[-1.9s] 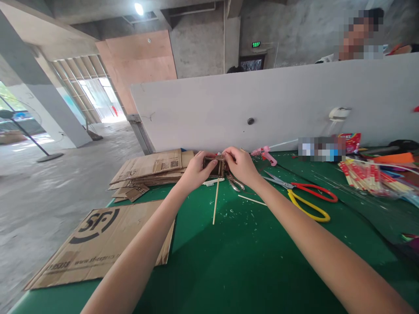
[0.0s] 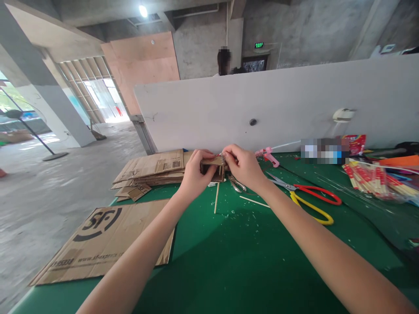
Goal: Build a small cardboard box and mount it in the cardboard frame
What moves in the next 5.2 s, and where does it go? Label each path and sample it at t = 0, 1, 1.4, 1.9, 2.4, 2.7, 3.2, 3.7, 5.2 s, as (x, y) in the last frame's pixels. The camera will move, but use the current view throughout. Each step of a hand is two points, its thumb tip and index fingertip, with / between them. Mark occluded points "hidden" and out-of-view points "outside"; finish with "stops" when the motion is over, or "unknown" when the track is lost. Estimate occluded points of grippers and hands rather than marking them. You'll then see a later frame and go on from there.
thin wooden stick: (217, 197) (216, 198) (215, 212) (214, 222) (218, 218) (217, 218) (215, 219) (217, 223) (203, 202)
right hand: (224, 154)/(223, 159) (224, 156)/(222, 162) (220, 155)/(223, 160) (214, 160)/(219, 165) (214, 160)/(220, 164) (218, 157)/(222, 162) (217, 157)/(223, 162) (214, 158)/(220, 164) (222, 154)/(223, 159)

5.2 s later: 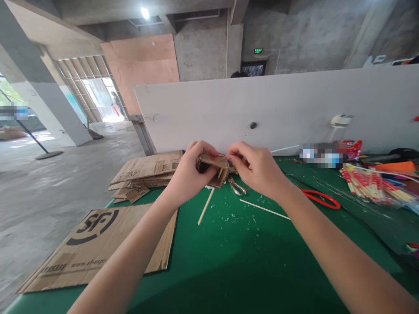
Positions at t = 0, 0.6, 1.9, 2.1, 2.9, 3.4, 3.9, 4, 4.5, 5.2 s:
small cardboard box: (214, 170) (199, 162) (205, 169) (206, 169) (206, 171) (205, 172) (208, 166) (214, 171) (211, 173) (208, 176)
thin wooden stick: (206, 206) (221, 194) (221, 179) (219, 177) (238, 197) (238, 194) (253, 219) stops
scissors with red and yellow handles: (309, 196) (309, 196) (309, 196) (309, 196) (309, 196) (309, 196) (309, 196) (309, 196) (298, 196) (303, 200)
left hand: (216, 167)/(216, 157) (201, 156)/(197, 154) (203, 162)/(203, 163) (204, 162)/(203, 163) (204, 168)/(203, 166) (203, 169)/(207, 163) (207, 173)/(212, 156) (213, 179)/(218, 157) (216, 183)/(208, 162) (216, 187)/(207, 167)
right hand: (227, 157)/(228, 162) (211, 177)/(211, 183) (219, 179)/(219, 189) (219, 179)/(218, 190) (217, 178)/(217, 183) (219, 177)/(218, 188) (249, 184)/(251, 185) (266, 181)/(270, 180) (280, 187)/(283, 183) (289, 193)/(299, 196)

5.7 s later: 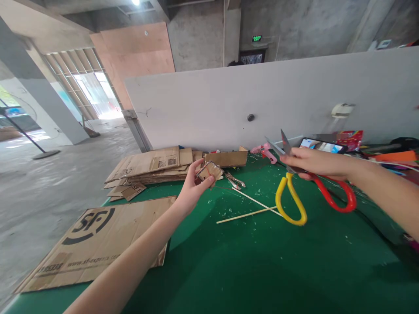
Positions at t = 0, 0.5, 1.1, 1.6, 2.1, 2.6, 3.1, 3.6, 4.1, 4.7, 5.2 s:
small cardboard box: (209, 173) (205, 176) (203, 177) (208, 177) (206, 177) (208, 176) (205, 177) (205, 175) (204, 184) (204, 177) (204, 174)
scissors with red and yellow handles: (302, 177) (271, 195) (266, 197) (266, 201) (263, 200) (268, 199) (277, 208) (266, 200) (265, 191) (262, 204) (276, 216)
left hand: (213, 176)/(205, 161) (216, 179)/(203, 168) (214, 180)/(199, 166) (203, 171)/(209, 168) (203, 174)/(204, 168) (205, 174)/(202, 166) (211, 182)/(199, 165) (211, 180)/(199, 163) (208, 182)/(198, 185) (212, 183)/(202, 167) (211, 185)/(195, 165)
right hand: (280, 157)/(289, 166) (238, 180)/(251, 183) (234, 182)/(245, 184) (233, 178)/(244, 185) (232, 181)/(243, 187) (234, 182)/(246, 186) (234, 186)/(247, 197) (233, 183)/(244, 188) (234, 184)/(240, 185) (229, 182)/(246, 193) (227, 181)/(242, 197)

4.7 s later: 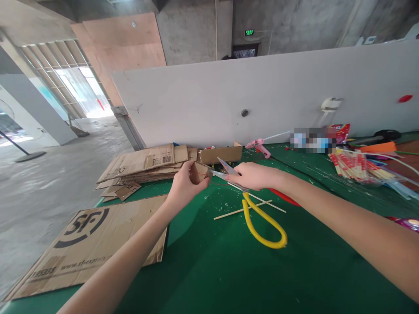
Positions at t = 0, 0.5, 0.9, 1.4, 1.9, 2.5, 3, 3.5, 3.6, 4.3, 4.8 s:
small cardboard box: (200, 173) (199, 170) (203, 173) (201, 184) (191, 169) (197, 171) (199, 172) (201, 172) (202, 172) (202, 171) (206, 172)
thin wooden stick: (257, 197) (257, 197) (257, 197) (257, 197) (257, 197) (251, 206) (222, 172) (219, 171) (218, 171) (237, 196) (237, 200)
scissors with red and yellow handles: (254, 193) (265, 200) (256, 190) (255, 179) (267, 183) (279, 187) stops
left hand: (208, 179)/(197, 163) (206, 180)/(190, 161) (210, 180)/(200, 164) (207, 182)/(203, 182) (189, 168)/(186, 154) (195, 172)/(194, 159) (201, 172)/(197, 161) (204, 172)/(199, 160) (204, 173)/(199, 161) (204, 176)/(203, 165) (209, 181)/(202, 161)
right hand: (224, 176)/(241, 186) (222, 175)/(237, 191) (228, 179)/(240, 181) (235, 177)/(233, 180) unknown

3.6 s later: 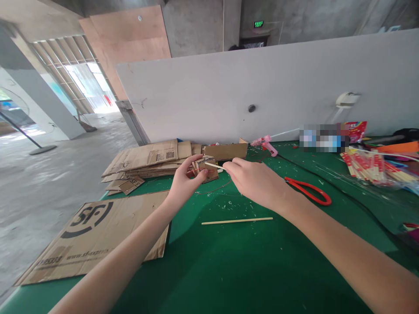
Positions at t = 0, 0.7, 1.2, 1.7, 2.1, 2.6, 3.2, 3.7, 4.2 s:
small cardboard box: (205, 168) (205, 167) (209, 168) (187, 161) (213, 166) (212, 171) (201, 167) (208, 172) (209, 175)
thin wooden stick: (223, 167) (243, 195) (243, 200) (231, 162) (250, 189) (235, 172) (256, 179) (260, 193) (259, 181)
left hand: (207, 170)/(202, 156) (207, 172)/(206, 161) (212, 178)/(205, 156) (189, 170)/(184, 152) (206, 182)/(215, 180) (214, 184)/(209, 156) (205, 178)/(201, 157) (208, 181)/(211, 168) (211, 185)/(209, 166)
right hand: (233, 171)/(229, 174) (218, 177)/(217, 184) (218, 177)/(223, 188) (234, 164)/(235, 173) (223, 180)/(220, 161) (224, 183)/(220, 156) (230, 177)/(230, 182) (232, 186)/(229, 189) (232, 182)/(227, 185)

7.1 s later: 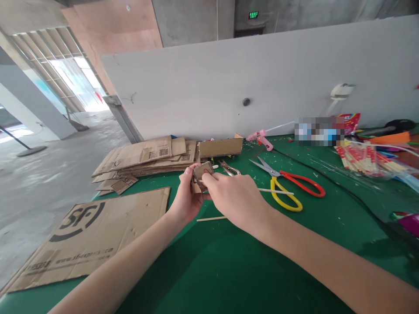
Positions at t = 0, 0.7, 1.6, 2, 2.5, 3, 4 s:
small cardboard box: (202, 177) (190, 168) (187, 166) (197, 157) (198, 159) (198, 179) (234, 139)
thin wooden stick: (216, 218) (216, 218) (216, 218) (216, 218) (216, 218) (224, 212) (226, 170)
thin wooden stick: (259, 189) hidden (261, 172) (220, 168) (238, 176) (237, 198) (220, 162)
left hand: (191, 165)/(201, 166) (184, 161)/(184, 154) (198, 167)/(188, 150) (203, 173)/(192, 142) (202, 176)/(199, 162) (197, 193)/(194, 190) (201, 171)/(203, 149)
right hand: (219, 186)/(212, 188) (209, 179)/(210, 187) (220, 174)/(216, 182) (224, 169)/(227, 179) (223, 176)/(214, 179) (217, 216)/(210, 219) (240, 134)/(240, 131)

